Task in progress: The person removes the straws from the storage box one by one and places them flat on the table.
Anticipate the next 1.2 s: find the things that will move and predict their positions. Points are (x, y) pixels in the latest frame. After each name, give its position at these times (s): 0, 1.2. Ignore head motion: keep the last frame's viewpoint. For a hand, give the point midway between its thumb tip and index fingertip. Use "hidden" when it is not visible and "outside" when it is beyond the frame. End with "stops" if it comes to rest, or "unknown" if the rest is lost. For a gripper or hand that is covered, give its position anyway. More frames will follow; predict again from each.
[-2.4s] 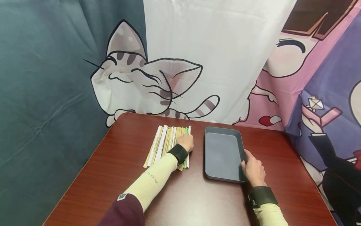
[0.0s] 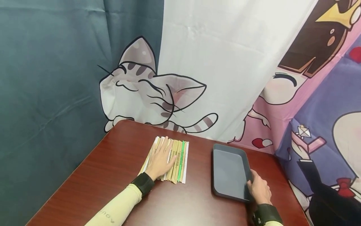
gray rectangular storage tray: (232, 173) (259, 175)
right hand: (247, 176) (270, 172)

